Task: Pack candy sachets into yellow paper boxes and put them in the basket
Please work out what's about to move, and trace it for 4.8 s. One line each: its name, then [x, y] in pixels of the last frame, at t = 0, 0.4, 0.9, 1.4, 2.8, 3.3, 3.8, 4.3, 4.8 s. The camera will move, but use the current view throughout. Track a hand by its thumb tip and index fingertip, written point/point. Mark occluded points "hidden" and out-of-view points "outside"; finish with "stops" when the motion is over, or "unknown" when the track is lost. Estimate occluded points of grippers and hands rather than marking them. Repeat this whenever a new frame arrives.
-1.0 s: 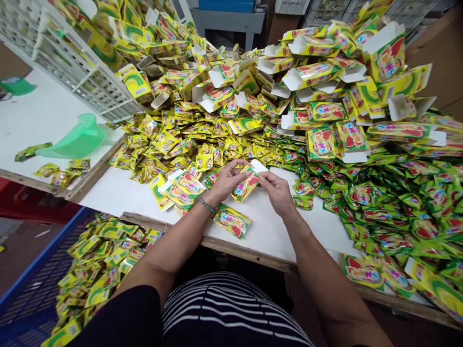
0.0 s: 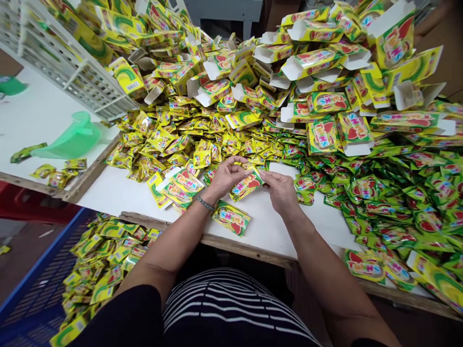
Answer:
yellow candy box: [247, 184] [242, 185] [241, 220] stops
yellow candy box: [323, 135] [323, 135] [323, 135] [323, 135] [323, 135] [245, 166] [254, 173] [250, 185] [251, 186]
yellow candy box: [355, 132] [355, 132] [355, 132] [355, 132] [292, 150] [290, 152] [288, 154] stops
green and yellow candy sachets: hidden hidden [243, 182] [261, 176] [281, 169] [276, 168] [285, 164] [273, 172] [270, 174]
left hand: [256, 172]/[247, 164] [252, 173]/[244, 167] [212, 162]/[205, 162] [225, 158]/[227, 156] [254, 162]/[254, 171] [248, 161]/[244, 156] [254, 168]/[251, 169] [263, 179]/[259, 175] [263, 179]/[262, 177]
right hand: [259, 173]/[254, 174] [262, 171]/[250, 170] [240, 186]/[241, 184] [255, 177]/[258, 173] [273, 169]/[278, 165] [270, 170]/[271, 164] [284, 162]/[285, 157] [268, 173]/[268, 164] [268, 171]/[266, 170]

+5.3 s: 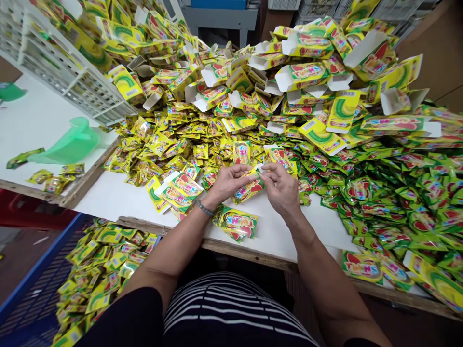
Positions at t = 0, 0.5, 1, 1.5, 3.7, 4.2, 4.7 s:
yellow candy box: [248, 188] [249, 177] [244, 185] [247, 188] hidden hidden hidden
green and yellow candy sachets: hidden hidden hidden hidden [209, 182] [222, 180] [253, 179]
left hand: [259, 179]/[256, 171] [251, 163]/[248, 156] [255, 174]/[243, 163] [256, 176]/[249, 166] [67, 294]/[28, 298] [163, 177]/[158, 190] [227, 169]/[218, 169]
right hand: [263, 174]/[264, 168] [261, 172]/[264, 164] [257, 176]/[253, 172] [259, 177]/[259, 175] [213, 189]/[204, 189] [225, 181]/[221, 177] [244, 183]/[247, 179]

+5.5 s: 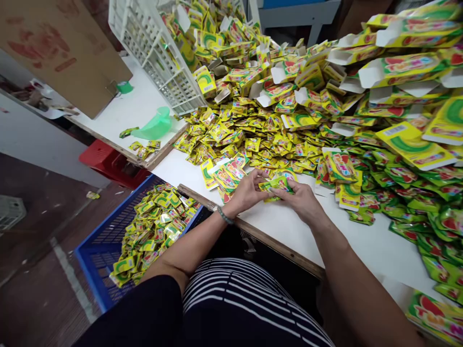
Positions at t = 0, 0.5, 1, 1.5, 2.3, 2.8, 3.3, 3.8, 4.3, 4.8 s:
yellow candy box: [234, 172] [236, 174] [256, 168] [274, 186] [271, 190] [270, 188] [270, 191] [271, 191] [271, 191] [273, 178]
green and yellow candy sachets: [279, 183] [277, 181] [282, 176] [299, 173] [291, 175] [288, 174] [289, 176] [288, 177] [286, 178] hidden
left hand: [279, 195]/[268, 178] [238, 170]/[223, 158] [261, 175]/[251, 160] [289, 182]/[279, 175] [286, 182]/[279, 175] [285, 185]/[283, 178] [283, 186]/[283, 177] [284, 187]/[283, 177] [283, 183]/[281, 175] [280, 167]/[272, 159]
right hand: [272, 190]/[273, 188] [268, 185]/[281, 190] [277, 179]/[280, 178] [291, 176]/[294, 177] [291, 174]/[288, 173] [291, 171]/[291, 172] [288, 179]/[291, 182] [288, 174]/[293, 180] [285, 181]/[288, 183] [286, 173]/[287, 168]

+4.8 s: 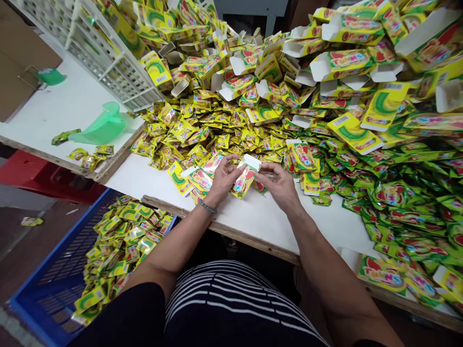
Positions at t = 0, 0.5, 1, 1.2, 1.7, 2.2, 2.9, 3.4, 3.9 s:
yellow candy box: [245, 178] [243, 185] [247, 188] [248, 190] [246, 190] [246, 211] stops
green and yellow candy sachets: hidden hidden hidden hidden hidden hidden hidden [244, 165] [271, 167]
left hand: [249, 168]/[242, 160] [253, 175]/[243, 165] [257, 181]/[249, 169] [256, 179]/[252, 171] [254, 176]/[252, 174] [253, 184]/[254, 186] [228, 176]/[234, 165] [249, 161]/[243, 162] [261, 165]/[254, 164]
right hand: [256, 174]/[257, 167] [255, 175]/[251, 171] [258, 180]/[260, 176] [258, 182]/[261, 178] [256, 178]/[254, 185] [275, 162]/[265, 157] [284, 171]/[276, 163] [271, 163]/[271, 151] [276, 164]/[279, 160]

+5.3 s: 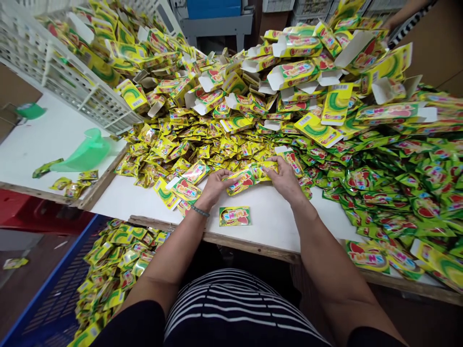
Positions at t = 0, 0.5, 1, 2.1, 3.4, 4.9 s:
yellow candy box: [291, 161] [291, 161] [291, 161] [291, 161] [291, 161] [255, 169]
yellow candy box: [240, 181] [243, 184] [240, 190] [236, 180] [239, 187] [247, 219]
green and yellow candy sachets: [264, 171] [268, 176] [253, 173] hidden hidden hidden
left hand: [243, 180]/[234, 178] [246, 183]/[239, 179] [252, 191]/[251, 183] [236, 169]/[234, 165] [240, 175]/[239, 170] [247, 173]/[239, 171]
right hand: [264, 168]/[266, 163] [264, 172]/[263, 168] [251, 175]/[254, 161] [246, 172]/[244, 175] [248, 178]/[246, 177] [263, 179]/[264, 167]

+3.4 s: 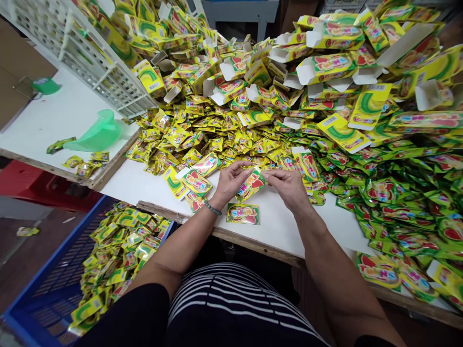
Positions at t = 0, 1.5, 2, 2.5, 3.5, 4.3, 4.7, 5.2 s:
yellow candy box: [307, 165] [269, 166] [260, 174] [262, 165] [232, 160] [241, 183] [229, 168] [234, 178]
yellow candy box: [250, 184] [254, 217] stops
green candy sachet: hidden hidden hidden hidden [292, 180] [256, 174] [236, 153] [246, 165]
yellow candy sachet: hidden hidden hidden hidden hidden hidden [252, 169] [268, 168]
left hand: [254, 171]/[252, 166] [261, 170]/[250, 167] [261, 169]/[253, 168] [256, 166]/[250, 158] [241, 166]/[230, 152] [251, 179]/[245, 175] [234, 159]/[227, 159] [243, 173]/[235, 169]
right hand: [262, 175]/[259, 174] [276, 178]/[278, 166] [263, 185]/[260, 175] [265, 165]/[264, 165] [279, 182]/[286, 176] [252, 173]/[258, 176] [249, 168]/[251, 165] [267, 163]/[268, 167]

